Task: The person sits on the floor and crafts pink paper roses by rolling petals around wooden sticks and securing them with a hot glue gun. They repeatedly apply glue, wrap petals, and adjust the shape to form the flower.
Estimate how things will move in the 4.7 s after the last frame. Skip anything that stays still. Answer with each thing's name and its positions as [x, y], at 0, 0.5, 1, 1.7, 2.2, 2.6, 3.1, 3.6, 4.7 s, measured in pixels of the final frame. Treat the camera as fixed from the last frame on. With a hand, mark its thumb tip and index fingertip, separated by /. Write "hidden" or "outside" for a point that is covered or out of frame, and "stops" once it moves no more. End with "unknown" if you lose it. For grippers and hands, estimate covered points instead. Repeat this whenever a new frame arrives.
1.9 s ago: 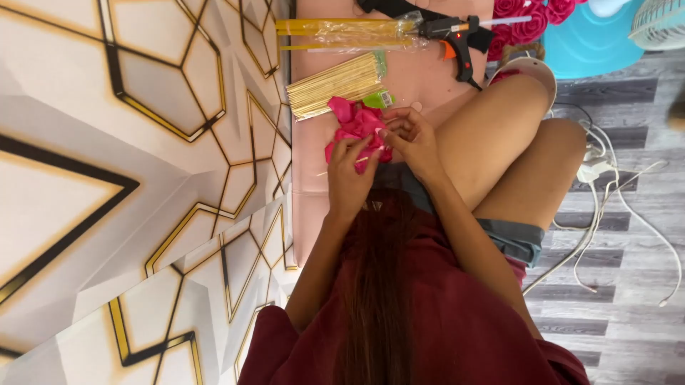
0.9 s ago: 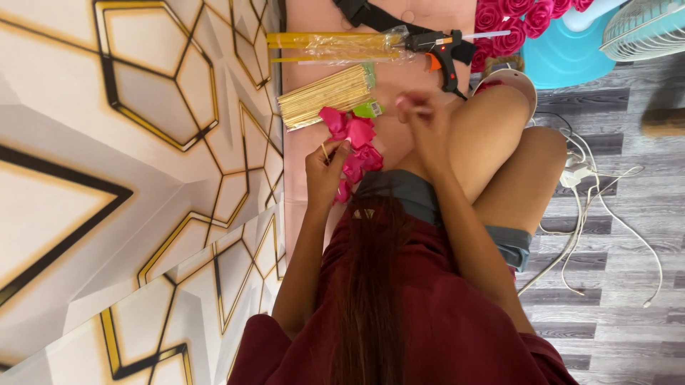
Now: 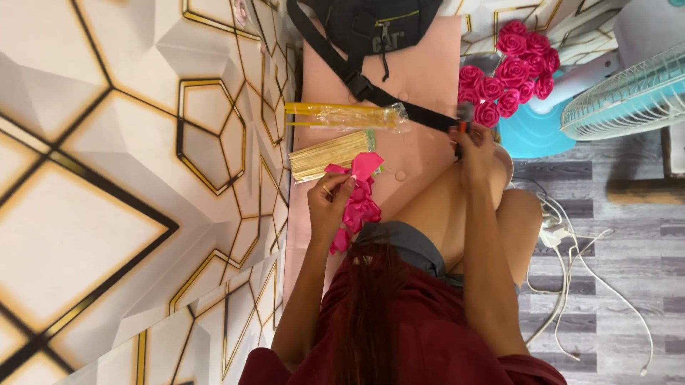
black and orange hot glue gun: [464, 118] [654, 109] [516, 157] [499, 162] [503, 162] [514, 157] [526, 149] [528, 143] [423, 141]
pink petal: [366, 165] [370, 152] [399, 170] [406, 174] [403, 175] [405, 180] [406, 182] [405, 186] [390, 163]
thin wooden skewer: [326, 190] [323, 187] [337, 216] [348, 231] [345, 233] [347, 237] [345, 241] [346, 246] [349, 202]
left hand: [353, 180]/[354, 175] [356, 171]/[358, 168] [377, 192]/[380, 184] [382, 200]/[386, 191] [380, 199]/[383, 191] [382, 203]/[386, 194] [380, 207]/[385, 199] [381, 211]/[387, 204] [364, 182]/[373, 180]
right hand: [454, 133]/[469, 124] [603, 130]/[637, 100] [497, 176]/[526, 187] [481, 174]/[512, 188] [488, 173]/[519, 187] [496, 170]/[524, 180] [510, 161]/[535, 162] [516, 157]/[540, 159] [377, 180]/[372, 165]

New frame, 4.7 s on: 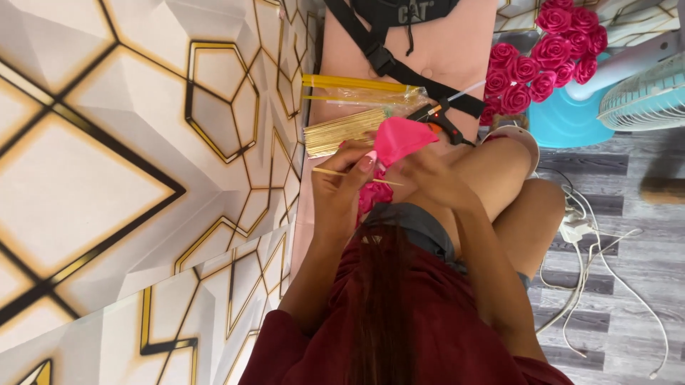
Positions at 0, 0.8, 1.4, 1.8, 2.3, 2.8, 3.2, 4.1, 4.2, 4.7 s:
pink petal: [401, 139] [437, 165] [452, 172] [432, 179] [423, 170] [429, 174] stops
thin wooden skewer: [356, 176] [453, 193] [504, 189] [482, 191] [492, 190] [502, 195] [504, 195] [507, 196] [507, 196] [503, 201]
left hand: [373, 157]/[382, 156] [409, 185]/[415, 175] [420, 198]/[425, 184] [427, 180]/[442, 175] [419, 171]/[431, 168] [428, 177]/[438, 173] stops
right hand: [389, 159]/[386, 143] [443, 187]/[434, 183] [469, 187]/[464, 175] [441, 196]/[446, 187] [484, 189]/[478, 173] [466, 180]/[462, 169] [460, 182]/[465, 171] [462, 181]/[472, 175] [462, 183]/[472, 176] [460, 183]/[467, 178]

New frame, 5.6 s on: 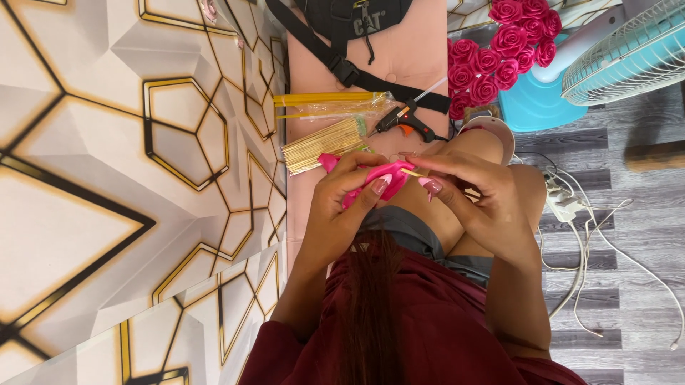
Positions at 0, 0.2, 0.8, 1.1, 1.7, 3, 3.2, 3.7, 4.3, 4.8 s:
pink petal: [392, 178] [390, 177] [389, 177] [389, 186] [399, 188] [411, 187] [411, 186] stops
thin wooden skewer: [469, 190] [467, 189] [468, 191] [469, 194] [487, 192] [495, 189] [496, 189] [503, 184] [498, 182] [496, 183]
left hand: [385, 181]/[400, 177] [382, 180]/[397, 177] [380, 173]/[395, 174] [388, 166]/[397, 181] [396, 177]/[403, 185] [404, 175]/[417, 178] [403, 173]/[415, 180] [405, 180]/[413, 180] [397, 169]/[410, 177] [395, 173]/[411, 175]
right hand: [422, 178]/[407, 155] [423, 176]/[407, 157] [426, 177]/[404, 169] [425, 182]/[400, 174] [438, 182]/[415, 179] [434, 178]/[421, 169] [433, 178]/[420, 167] [432, 180]/[419, 169] [429, 177]/[419, 164] [435, 175]/[423, 163]

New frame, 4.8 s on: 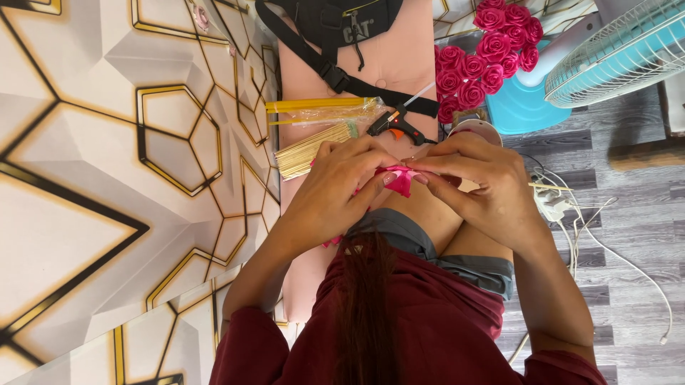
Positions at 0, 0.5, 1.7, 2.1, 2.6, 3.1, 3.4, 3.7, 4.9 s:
pink petal: [399, 180] [395, 183] [388, 186] [388, 186] [392, 184] [390, 179] [390, 178] [386, 172] [386, 158]
thin wooden skewer: [482, 180] [480, 175] [476, 178] [472, 175] [480, 166] [478, 164] [479, 161] [478, 154] [488, 131]
left hand: [385, 173]/[401, 175] [388, 181]/[399, 179] [382, 191]/[387, 181] [384, 178]/[387, 178] [382, 181]/[387, 176] [381, 178]/[386, 171] [380, 176]/[384, 171] [378, 169]/[381, 164] [379, 140]/[391, 141]
right hand: [423, 174]/[411, 163] [416, 176]/[406, 169] [412, 176]/[413, 191] [409, 177]/[408, 191] [405, 173]/[406, 183] [410, 167]/[406, 169] [406, 168]/[402, 167] [402, 162]/[400, 160] [403, 137]/[402, 145]

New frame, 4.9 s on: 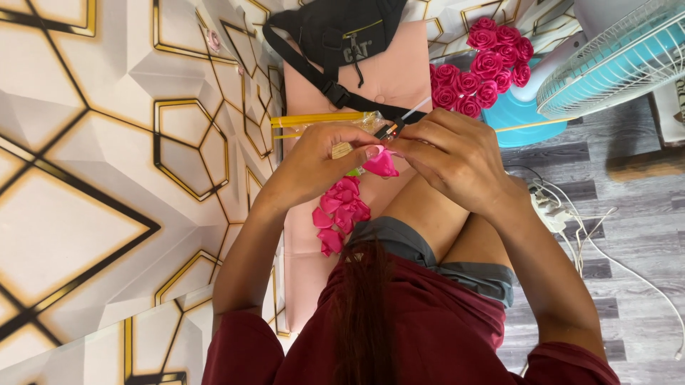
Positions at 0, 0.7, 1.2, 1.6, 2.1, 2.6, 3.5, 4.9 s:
pink petal: [381, 163] [388, 159] [392, 156] [396, 162] [394, 165] [399, 166] [399, 159] [399, 157]
thin wooden skewer: [473, 135] [488, 132] [488, 132] [495, 134] [500, 142] [501, 141] [503, 138] [491, 140]
left hand: [374, 146]/[387, 147] [380, 146]/[393, 146] [377, 146]/[392, 150] [385, 149]/[398, 151] [385, 148]/[400, 148] [395, 150]/[405, 153] [406, 149]/[414, 149] [395, 144]/[405, 145]
right hand: [396, 142]/[395, 150] [406, 139]/[406, 149] [410, 140]/[407, 151] [416, 146]/[411, 152] [421, 148]/[416, 157] [431, 145]/[433, 148] [426, 138]/[431, 143] [430, 144]/[429, 140]

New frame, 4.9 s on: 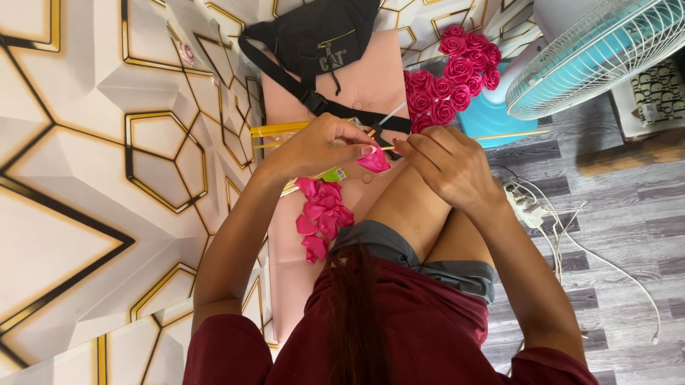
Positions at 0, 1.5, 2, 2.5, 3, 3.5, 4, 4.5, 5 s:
pink petal: [374, 160] [368, 143] [356, 149] [349, 151] [354, 157] [354, 169] [358, 192] [371, 226] [394, 236]
thin wooden skewer: [458, 140] [441, 141] [428, 151] [415, 157] [418, 166] [412, 171] [420, 193] [422, 225] hidden
left hand: [368, 148]/[379, 148] [367, 162]/[370, 134] [355, 158]/[358, 140] [339, 150]/[347, 144] [342, 148]/[349, 144] [351, 156]/[354, 153] [364, 176]/[364, 179] [383, 220]/[383, 212] [401, 234]/[403, 222]
right hand: [401, 146]/[400, 143] [394, 133]/[393, 135] [380, 145]/[385, 144] [371, 150]/[375, 147] [374, 156]/[376, 149] [377, 165]/[378, 160] [387, 186]/[383, 182] [392, 209]/[402, 213] [406, 229]/[414, 232]

